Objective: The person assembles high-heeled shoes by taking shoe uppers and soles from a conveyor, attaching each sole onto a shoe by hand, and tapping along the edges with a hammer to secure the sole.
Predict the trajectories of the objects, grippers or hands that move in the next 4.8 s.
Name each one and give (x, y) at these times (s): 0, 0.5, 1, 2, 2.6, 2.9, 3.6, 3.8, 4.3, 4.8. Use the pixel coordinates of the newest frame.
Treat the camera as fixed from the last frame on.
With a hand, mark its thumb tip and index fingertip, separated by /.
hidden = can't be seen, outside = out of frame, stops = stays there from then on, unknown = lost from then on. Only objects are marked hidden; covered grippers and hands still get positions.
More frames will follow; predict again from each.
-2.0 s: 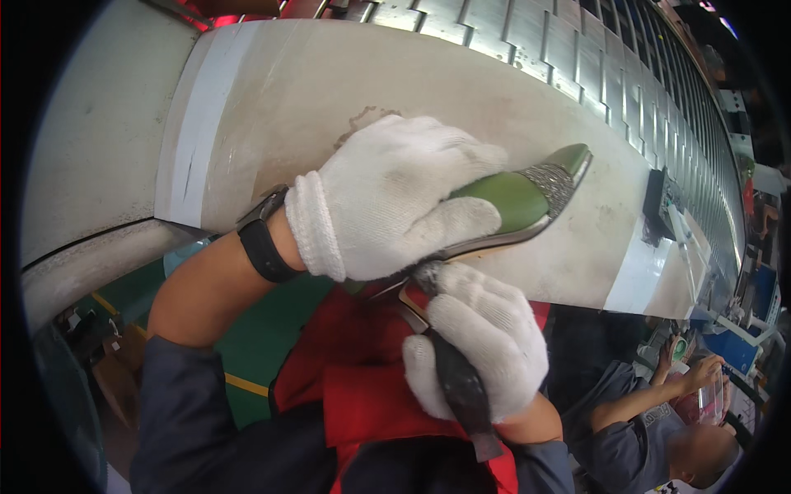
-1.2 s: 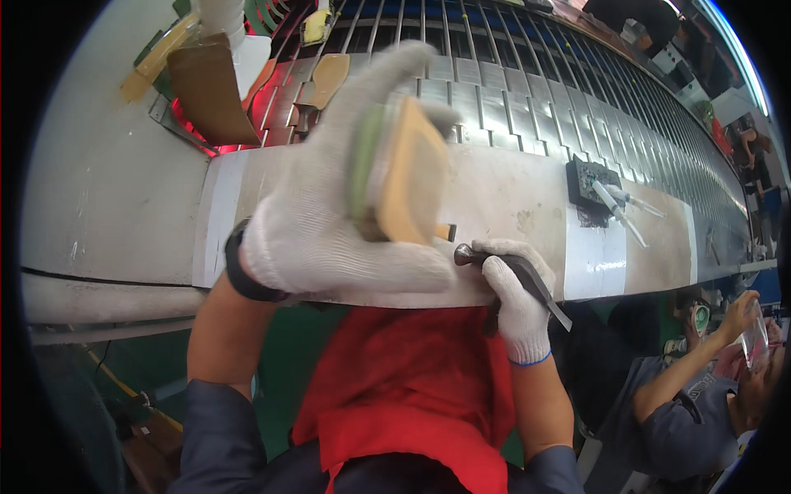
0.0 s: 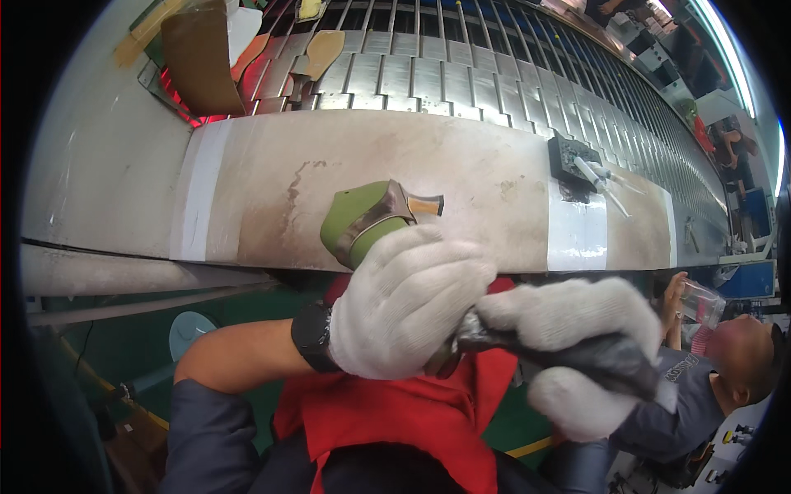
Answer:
green-lasted silver high-heeled shoe: (386, 241) (376, 222) (373, 222) (381, 220) (381, 222) (380, 221) (381, 224) (385, 222) (381, 219) (381, 215)
cobbler's hammer: (575, 356) (473, 319) (484, 297) (457, 403) (504, 292) (501, 239) (486, 177) (490, 180) (492, 334) (501, 267)
left hand: (457, 304)/(485, 268) (399, 278)/(390, 255) (398, 282)/(394, 273) (406, 282)/(407, 264) (402, 289)/(402, 282) (405, 286)/(403, 287) (414, 293)/(414, 292) (412, 288)/(411, 284) (403, 283)/(407, 270) (416, 287)/(402, 253)
right hand: (520, 397)/(532, 322) (449, 315)/(451, 287) (465, 288)/(459, 265) (409, 384)/(404, 352) (450, 285)/(465, 262) (452, 235)/(447, 222) (435, 166)/(429, 161) (441, 180)/(436, 175) (428, 328)/(427, 291) (453, 263)/(452, 232)

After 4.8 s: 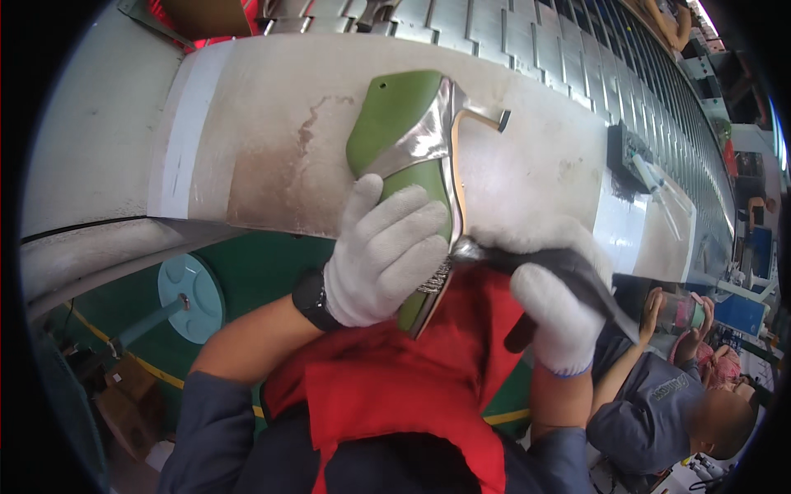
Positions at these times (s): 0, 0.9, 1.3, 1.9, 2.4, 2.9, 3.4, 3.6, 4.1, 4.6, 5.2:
green-lasted silver high-heeled shoe: (414, 179) (594, 31) (589, 35) (602, 45) stops
cobbler's hammer: (550, 269) (567, 162) stops
tan sole with heel: (377, 11) (377, 11) (377, 11) (500, 33) (475, 59) (481, 54) (521, 129) (511, 133) (496, 144) (479, 286) (481, 353)
silver shoe upper on green last: hidden outside outside outside outside outside (322, 152) (317, 173) (247, 82) (274, 120) (377, 418)
left hand: (443, 270)/(441, 239) (411, 180)/(413, 98) (411, 102)/(389, 40) (467, 69)/(494, 59) outside outside (256, 213)/(234, 139) (243, 234)/(213, 165) (184, 3)/outside unknown
right hand: (507, 265)/(511, 224) (612, 59)/(599, 46) (579, 61)/(610, 65) (477, 102)/(505, 45) (461, 143)/(475, 110) (462, 121)/(482, 99) (478, 176)/(482, 158) (485, 131)/(464, 185) (480, 211)/(506, 186) (461, 301)/(441, 285) (446, 367)/(408, 359)

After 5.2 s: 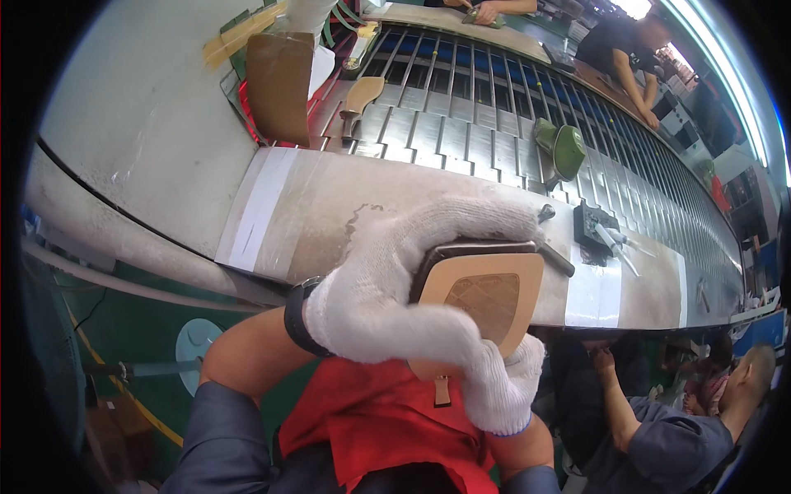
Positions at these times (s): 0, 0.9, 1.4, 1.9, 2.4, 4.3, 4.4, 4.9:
tan sole with heel: (476, 309) (471, 324) (489, 308) (508, 274) (515, 265) (373, 306) (383, 304) (394, 297)
silver shoe upper on green last: (439, 259) (453, 262) (455, 266) (453, 251) (463, 253) (395, 264) (402, 263) (416, 257)
left hand: (474, 326)/(508, 207) (478, 301)/(510, 226) (496, 333)/(526, 203) (472, 132)/(537, 162) (500, 206)/(527, 145) (349, 299)/(356, 260) (360, 297)/(372, 266) (388, 292)/(384, 272)
right hand: (461, 336)/(438, 339) (460, 346)/(437, 351) (495, 322)/(468, 294) (526, 266)/(488, 259) (533, 254)/(501, 238) (405, 319)/(420, 308) (410, 314)/(423, 298) (422, 310)/(429, 296)

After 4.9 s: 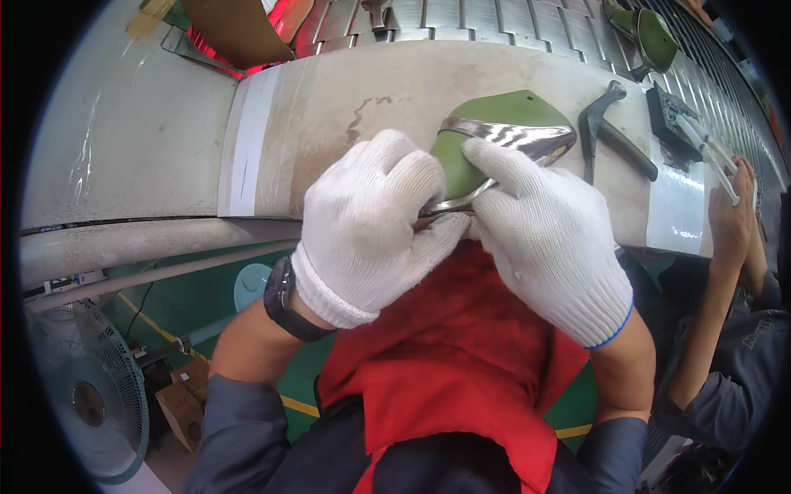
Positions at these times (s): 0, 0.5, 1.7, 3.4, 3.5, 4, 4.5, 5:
tan sole with heel: (451, 220) (491, 230) (435, 198) (525, 193) (530, 194) (534, 200) (543, 200) (505, 147)
silver shoe upper on green last: (476, 158) (468, 175) (407, 178) (479, 185) (482, 187) (488, 187) (496, 189) (472, 170)
left hand: (442, 212)/(431, 186) (539, 116)/(529, 70) (384, 45)/(492, 102) (547, 84)/(557, 52) (554, 110)/(556, 44) (557, 123)/(570, 61) (563, 111)/(566, 64) (460, 90)/(431, 34)
right hand: (491, 231)/(498, 211) (591, 194)/(611, 133) (475, 186)/(444, 114) (539, 139)/(540, 144) (548, 134)/(538, 135) (542, 142)/(540, 111) (535, 186)/(559, 182) (483, 149)/(523, 110)

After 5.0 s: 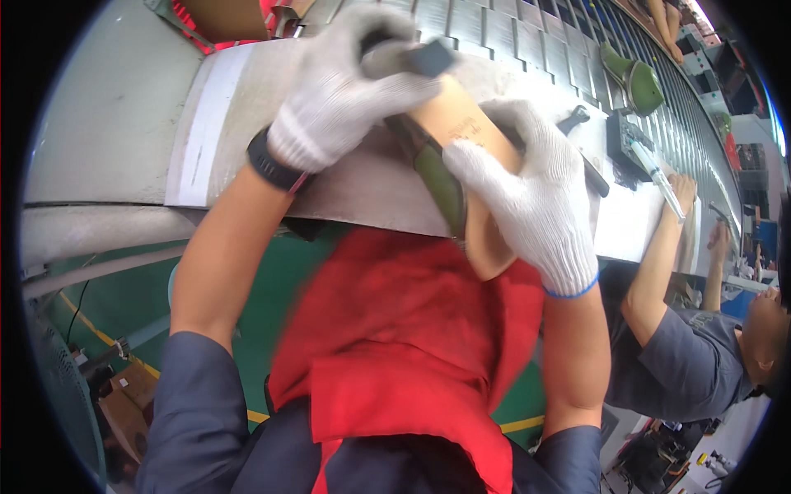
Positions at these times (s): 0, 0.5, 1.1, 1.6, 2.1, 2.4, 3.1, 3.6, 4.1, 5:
cobbler's hammer: (581, 146) (581, 146) (581, 146) (581, 146) (581, 146) (581, 146) (581, 146) (563, 159) (568, 244) (600, 203)
tan sole with heel: (467, 148) (425, 196) (417, 200) (414, 198) (419, 200) (424, 198) (460, 169) (494, 181) (504, 196) (503, 196)
silver shoe upper on green last: (433, 167) (414, 156) (414, 161) (417, 153) (420, 152) (424, 151) (449, 140) (478, 159) (483, 180) (480, 174)
left hand: (434, 91)/(416, 34) (398, 243)/(376, 167) (390, 213)/(387, 182) (379, 199)/(383, 185) (393, 201)/(387, 187) (402, 203)/(386, 190) (428, 180)/(401, 159) (484, 180)/(506, 100) (472, 205)/(531, 137) (470, 217)/(521, 143)
right hand: (448, 148)/(486, 116) (445, 187)/(443, 132) (436, 197)/(449, 185) (437, 196)/(449, 180) (443, 194)/(454, 181) (452, 197)/(457, 181) (487, 170)/(493, 143) (577, 174)/(574, 136) (566, 236)/(556, 204) (566, 194)/(571, 162)

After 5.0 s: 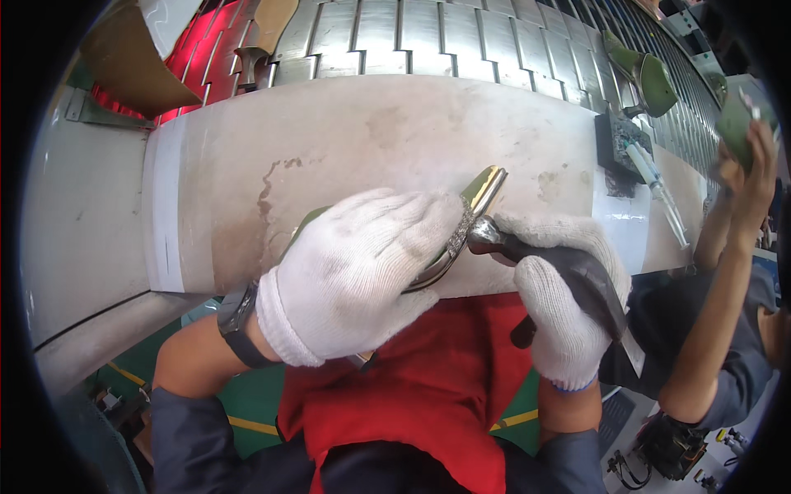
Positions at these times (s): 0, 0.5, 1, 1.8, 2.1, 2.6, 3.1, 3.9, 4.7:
cobbler's hammer: (562, 272) (567, 261) (534, 324) (427, 381) (421, 388) (398, 389) (484, 360) (548, 185) (683, 438)
tan sole with heel: (442, 269) (442, 276) (435, 279) (417, 277) (386, 296) (388, 293) (411, 285) (423, 231) (568, 330)
silver shoe upper on green last: (414, 247) (411, 253) (406, 257) (403, 259) (379, 261) (383, 261) (397, 253) (399, 214) (461, 294)
left hand: (414, 289)/(457, 205) (422, 282)/(458, 204) (436, 281)/(462, 203) (410, 293)/(446, 199) (361, 247)/(386, 195) (367, 247)/(388, 200) (383, 281)/(383, 189) (416, 252)/(410, 103) (540, 325)/(664, 230)
right hand: (517, 264)/(524, 220) (525, 247)/(521, 215) (473, 302)/(492, 262) (395, 339)/(408, 318) (386, 349)/(394, 325) (367, 366)/(365, 339) (431, 348)/(435, 310) (524, 151)/(509, 144) (627, 480)/(696, 347)

